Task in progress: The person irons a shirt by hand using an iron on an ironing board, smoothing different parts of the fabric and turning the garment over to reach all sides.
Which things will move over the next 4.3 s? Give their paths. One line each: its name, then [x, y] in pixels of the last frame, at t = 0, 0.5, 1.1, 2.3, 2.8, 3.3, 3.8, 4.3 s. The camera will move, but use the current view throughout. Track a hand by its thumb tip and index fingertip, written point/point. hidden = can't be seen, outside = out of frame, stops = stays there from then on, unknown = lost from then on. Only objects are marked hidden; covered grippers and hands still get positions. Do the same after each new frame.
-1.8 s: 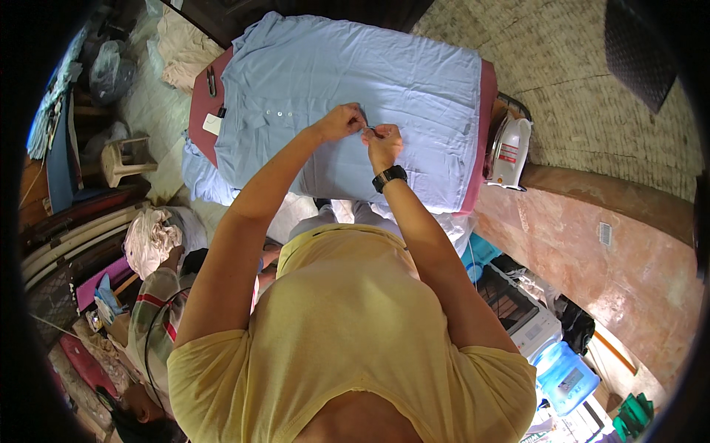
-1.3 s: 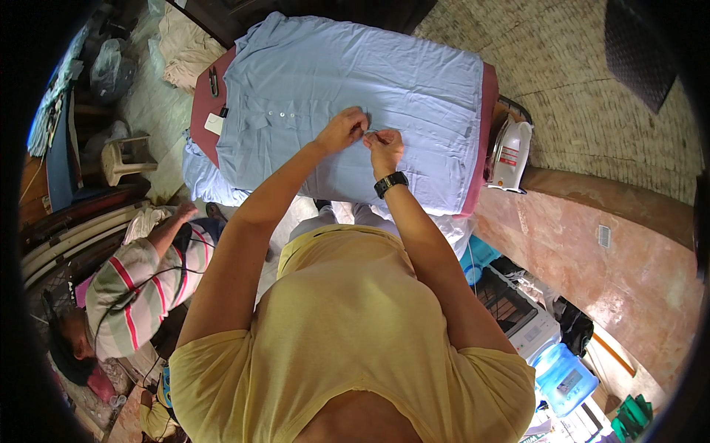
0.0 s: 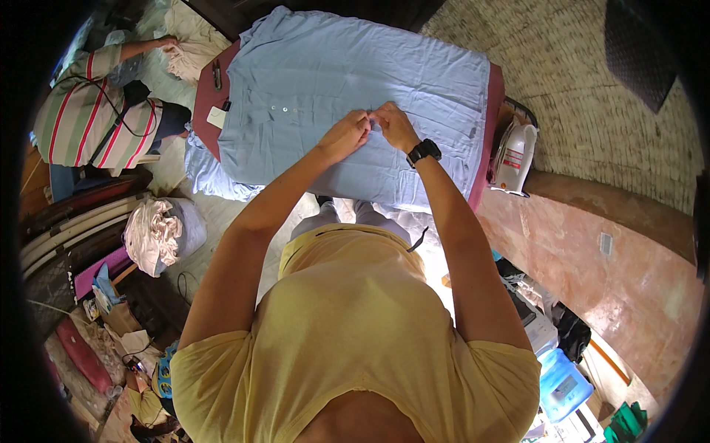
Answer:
left hand: [364, 135]/[365, 131] [364, 147]/[366, 140] [360, 134]/[361, 130] [363, 130]/[363, 128] [362, 127]/[365, 122] [365, 125]/[364, 120] [359, 142]/[367, 134] [371, 157]/[367, 134]
right hand: [377, 120]/[370, 115] [376, 130]/[363, 118] [374, 138]/[363, 119] [378, 124]/[365, 118] [378, 134]/[367, 119] [381, 135]/[385, 126] [375, 137]/[379, 130] [380, 135]/[363, 114]

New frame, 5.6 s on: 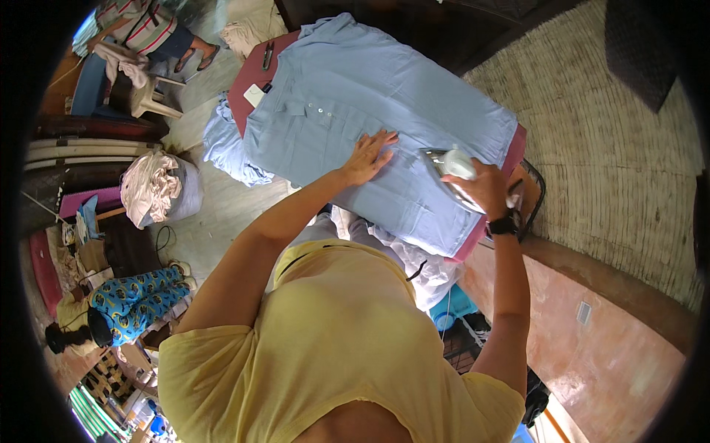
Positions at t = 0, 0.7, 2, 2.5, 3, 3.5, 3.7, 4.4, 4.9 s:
light blue buttoned shirt: [379, 120] [373, 131] [375, 111] [379, 94] [353, 127] [344, 113] [335, 111] [332, 128] [335, 99]
white electric iron: [460, 177] [430, 170] [386, 142] [363, 117] [341, 102] [320, 90] [317, 89] [340, 104] [365, 144]
left hand: [393, 155]/[394, 136] [292, 110]/[283, 103] [290, 89]/[282, 92] [292, 88]/[284, 93] [289, 88]/[281, 93] [286, 91]/[282, 94] [282, 93]/[278, 95] [287, 112]/[278, 113] [278, 109]/[273, 102]
right hand: [446, 180]/[467, 168] [412, 175]/[433, 162] [365, 150]/[386, 130] [344, 122]/[369, 111] [326, 108]/[349, 93] [306, 97]/[325, 80] [305, 96]/[323, 80] [323, 108]/[347, 96] [344, 150]/[366, 137]

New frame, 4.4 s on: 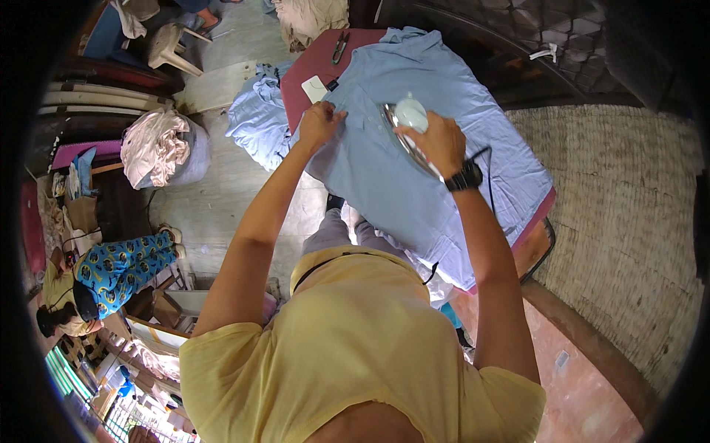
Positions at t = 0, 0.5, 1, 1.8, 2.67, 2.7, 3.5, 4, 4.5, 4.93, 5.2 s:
light blue buttoned shirt: [413, 166] [438, 147] [438, 147] [438, 147] [438, 147] [438, 147] [438, 147] [438, 147] [438, 147] [438, 147] [441, 164]
white electric iron: [415, 133] [425, 177] [423, 184] [394, 169] [409, 185] [418, 184] [422, 165] [417, 161] [412, 153] [418, 161] [483, 220]
left hand: [344, 114]/[332, 111] [337, 109]/[334, 101] [371, 148]/[381, 139] [342, 113]/[327, 106] [353, 110]/[348, 99] [361, 115]/[359, 103] unknown
right hand: [398, 133]/[423, 125] [404, 180]/[427, 171] [405, 187]/[428, 179] [375, 169]/[403, 171] [393, 181]/[418, 174] [401, 181]/[425, 175] [409, 170]/[431, 164] [403, 160]/[425, 157] [398, 156]/[421, 153] [406, 161]/[427, 157] [468, 218]/[484, 210]

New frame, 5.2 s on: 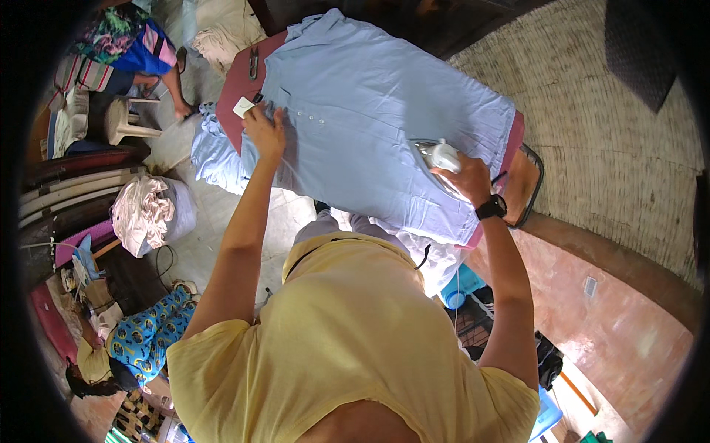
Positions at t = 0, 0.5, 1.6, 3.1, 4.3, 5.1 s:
light blue buttoned shirt: [374, 127] [371, 128] [378, 117] [373, 110] [373, 127] [375, 126]
white electric iron: [448, 167] [449, 171] [377, 140] [351, 130] [456, 191] [457, 194]
left hand: [280, 110]/[266, 103] [281, 97]/[267, 98] [271, 97]/[263, 102] [274, 95]/[267, 101] [271, 95]/[261, 98] [403, 172]/[414, 149]
right hand: [430, 171]/[446, 157] [436, 174]/[452, 163] [363, 153]/[377, 134] [337, 137]/[361, 125] [451, 170]/[465, 185] [459, 173]/[467, 189]

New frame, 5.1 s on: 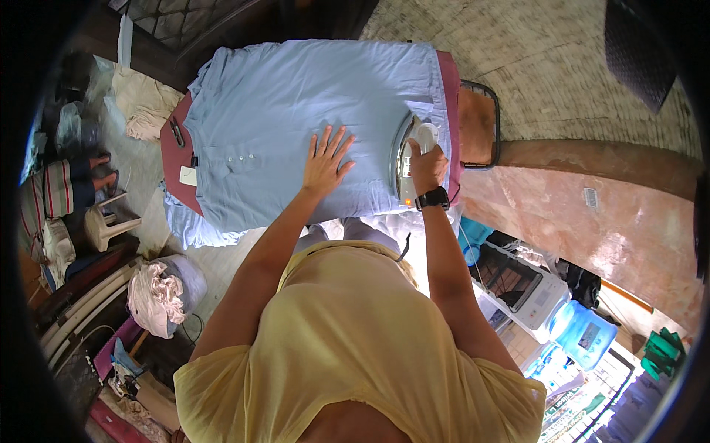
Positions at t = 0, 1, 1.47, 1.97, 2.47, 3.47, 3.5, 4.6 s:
white electric iron: [416, 159] [481, 132] stops
left hand: [354, 162]/[354, 136] [233, 197]/[227, 188] [242, 201]/[237, 193] [215, 169]/[203, 167] [212, 143]/[199, 145] [193, 158]/[181, 158] [192, 174]/[181, 175] [190, 151]/[181, 143]
right hand: [410, 139]/[426, 151] [479, 109]/[495, 115] [485, 112]/[508, 114] [429, 112]/[452, 110] [437, 108]/[444, 110] [433, 114]/[446, 116] [430, 131]/[444, 134] [433, 106]/[443, 98]

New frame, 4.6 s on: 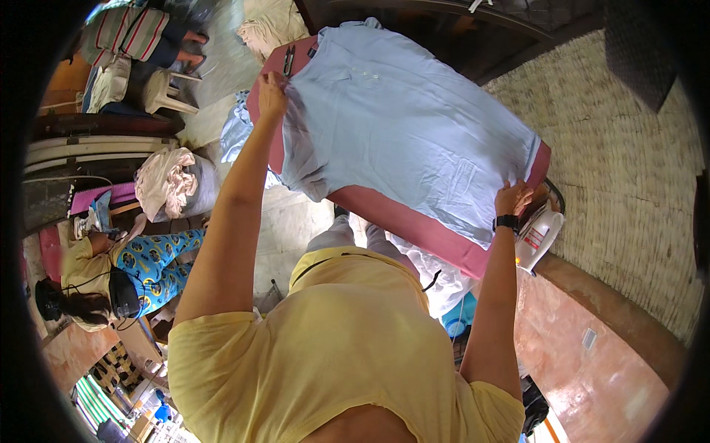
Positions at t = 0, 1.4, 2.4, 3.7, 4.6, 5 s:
light blue buttoned shirt: [402, 133] [399, 129] [425, 121] [433, 154] [439, 153] [451, 161]
left hand: [285, 85]/[283, 73] [253, 193]/[249, 194] [496, 182]/[506, 189] [513, 130]/[517, 126] [520, 127]/[524, 134] [531, 128]/[536, 135]
right hand: [508, 184]/[520, 183] [477, 203]/[493, 203] [477, 244]/[483, 244] [473, 241]/[474, 246] [473, 238]/[475, 241] [474, 241]/[480, 245]

